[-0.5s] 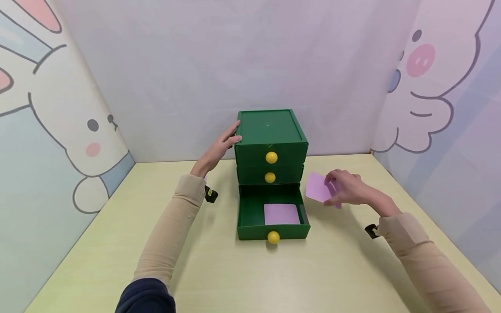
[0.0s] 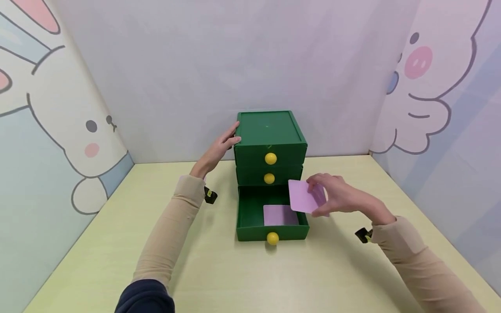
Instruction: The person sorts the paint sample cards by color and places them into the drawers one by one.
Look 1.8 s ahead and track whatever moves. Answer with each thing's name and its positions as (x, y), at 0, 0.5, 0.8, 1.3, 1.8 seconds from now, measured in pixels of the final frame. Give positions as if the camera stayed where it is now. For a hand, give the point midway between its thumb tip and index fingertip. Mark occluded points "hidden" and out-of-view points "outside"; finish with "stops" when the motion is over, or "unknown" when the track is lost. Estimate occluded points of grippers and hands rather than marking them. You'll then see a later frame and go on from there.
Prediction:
pink-purple paint sample card: (307, 197) (280, 203) (273, 205) (262, 206) (260, 215)
right hand: (312, 205) (287, 211) (277, 214) (268, 216) (276, 187)

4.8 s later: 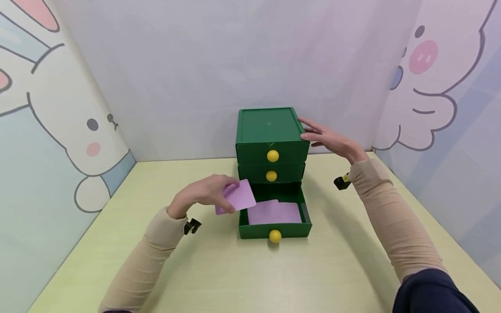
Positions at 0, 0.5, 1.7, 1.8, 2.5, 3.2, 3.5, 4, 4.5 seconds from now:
pink-purple paint sample card: (236, 197) (257, 199) (262, 212) (262, 212) (262, 212) (262, 205) (262, 201) (262, 193) hidden
green drawer with yellow knob: (275, 219) (275, 219) (275, 219) (275, 219) (276, 218) (275, 211) (274, 207) (273, 200) (272, 194)
left hand: (236, 200) (260, 204) (284, 255) (285, 253) (284, 238) (282, 230) (281, 224) (279, 215) (278, 205)

